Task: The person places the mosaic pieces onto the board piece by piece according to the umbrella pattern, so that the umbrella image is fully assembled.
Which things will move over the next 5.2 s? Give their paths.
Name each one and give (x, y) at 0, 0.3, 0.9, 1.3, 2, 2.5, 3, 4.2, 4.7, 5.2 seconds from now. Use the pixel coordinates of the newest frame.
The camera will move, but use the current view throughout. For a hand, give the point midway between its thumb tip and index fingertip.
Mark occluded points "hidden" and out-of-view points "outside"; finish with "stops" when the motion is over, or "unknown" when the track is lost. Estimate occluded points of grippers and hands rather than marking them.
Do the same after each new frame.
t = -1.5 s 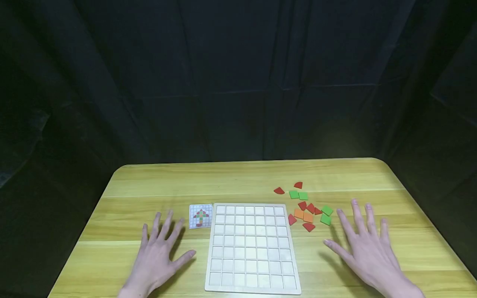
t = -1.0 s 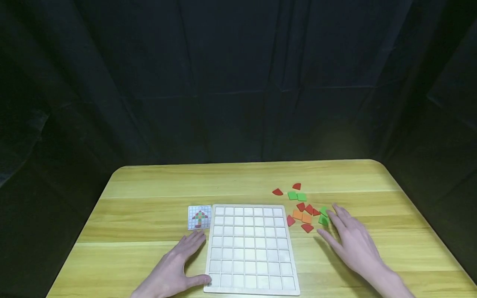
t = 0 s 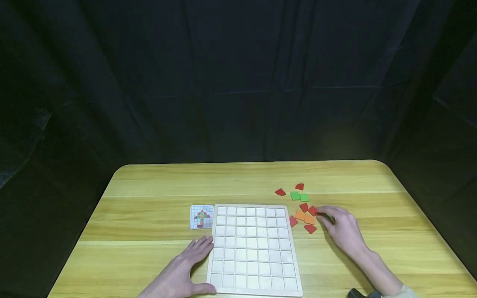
red triangle tile: (319, 214) (320, 213) (318, 213) (315, 214) (292, 216) (272, 219) (258, 221) (252, 222) stops
right hand: (321, 210) (323, 210) (323, 209) (321, 208) (298, 213) (278, 216) (265, 218) (259, 217) (260, 218) (262, 220)

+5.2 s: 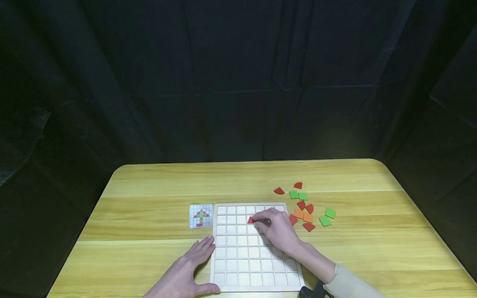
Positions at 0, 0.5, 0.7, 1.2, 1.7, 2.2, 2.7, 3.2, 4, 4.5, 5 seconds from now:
red quarter-circle tile: (309, 208) (309, 208) (309, 208) (310, 207) (310, 207) (309, 205) (309, 205) (308, 204) (277, 227) (263, 229) (262, 228)
right hand: (262, 219) (265, 221) (274, 222) (310, 209) (317, 205) (315, 203) (315, 203) (313, 203) (283, 225) (269, 228) (269, 225)

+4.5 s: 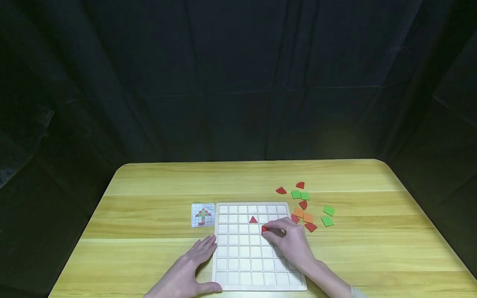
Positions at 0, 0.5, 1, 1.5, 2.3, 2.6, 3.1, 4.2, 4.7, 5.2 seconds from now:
red quarter-circle tile: (311, 227) (311, 227) (311, 227) (311, 227) (311, 227) (310, 227) (308, 226) (305, 227) (295, 232) (283, 236)
right hand: (270, 227) (271, 225) (271, 224) (272, 225) (315, 223) (317, 224) (315, 224) (310, 225) (300, 230) (289, 233)

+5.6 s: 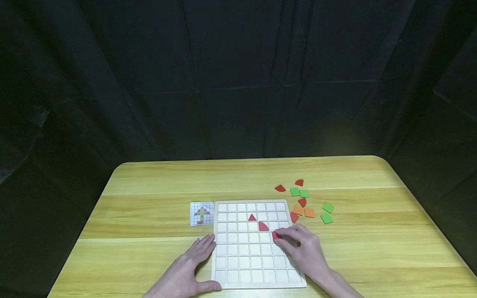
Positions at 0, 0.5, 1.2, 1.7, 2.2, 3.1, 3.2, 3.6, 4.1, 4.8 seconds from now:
green square tile: (326, 219) (326, 219) (326, 219) (326, 219) (326, 219) (326, 218) (325, 219) (320, 219) (291, 225) (267, 232)
right hand: (282, 234) (281, 235) (281, 234) (294, 227) (326, 215) (334, 217) (333, 217) (328, 217) (302, 222) (278, 230)

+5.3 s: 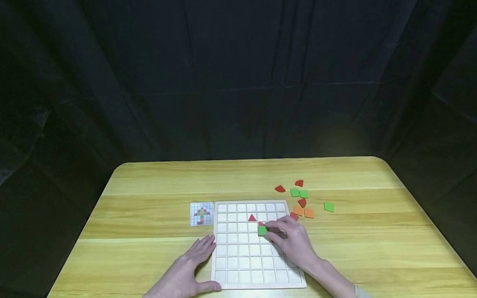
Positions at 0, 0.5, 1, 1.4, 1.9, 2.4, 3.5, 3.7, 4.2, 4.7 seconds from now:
green square tile: (262, 231) (256, 229) stops
green square tile: (329, 207) (329, 207) (329, 207) (329, 207) (329, 207) (329, 207) (328, 206) (328, 206) (328, 207) (312, 215)
right hand: (272, 228) (266, 225) (263, 223) (263, 223) (270, 223) (305, 212) (336, 204) (335, 205) (335, 206) (320, 214)

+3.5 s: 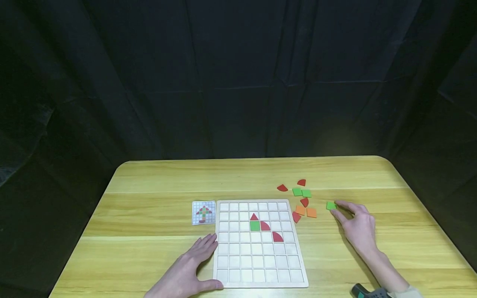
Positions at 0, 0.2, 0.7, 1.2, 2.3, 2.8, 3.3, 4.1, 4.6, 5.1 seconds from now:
green square tile: (331, 205) (331, 205) (331, 207) (314, 215) (272, 235) (267, 236) stops
right hand: (338, 204) (338, 204) (338, 205) (323, 214) (282, 232) (277, 233) (276, 234) (277, 233) (285, 228) (315, 212)

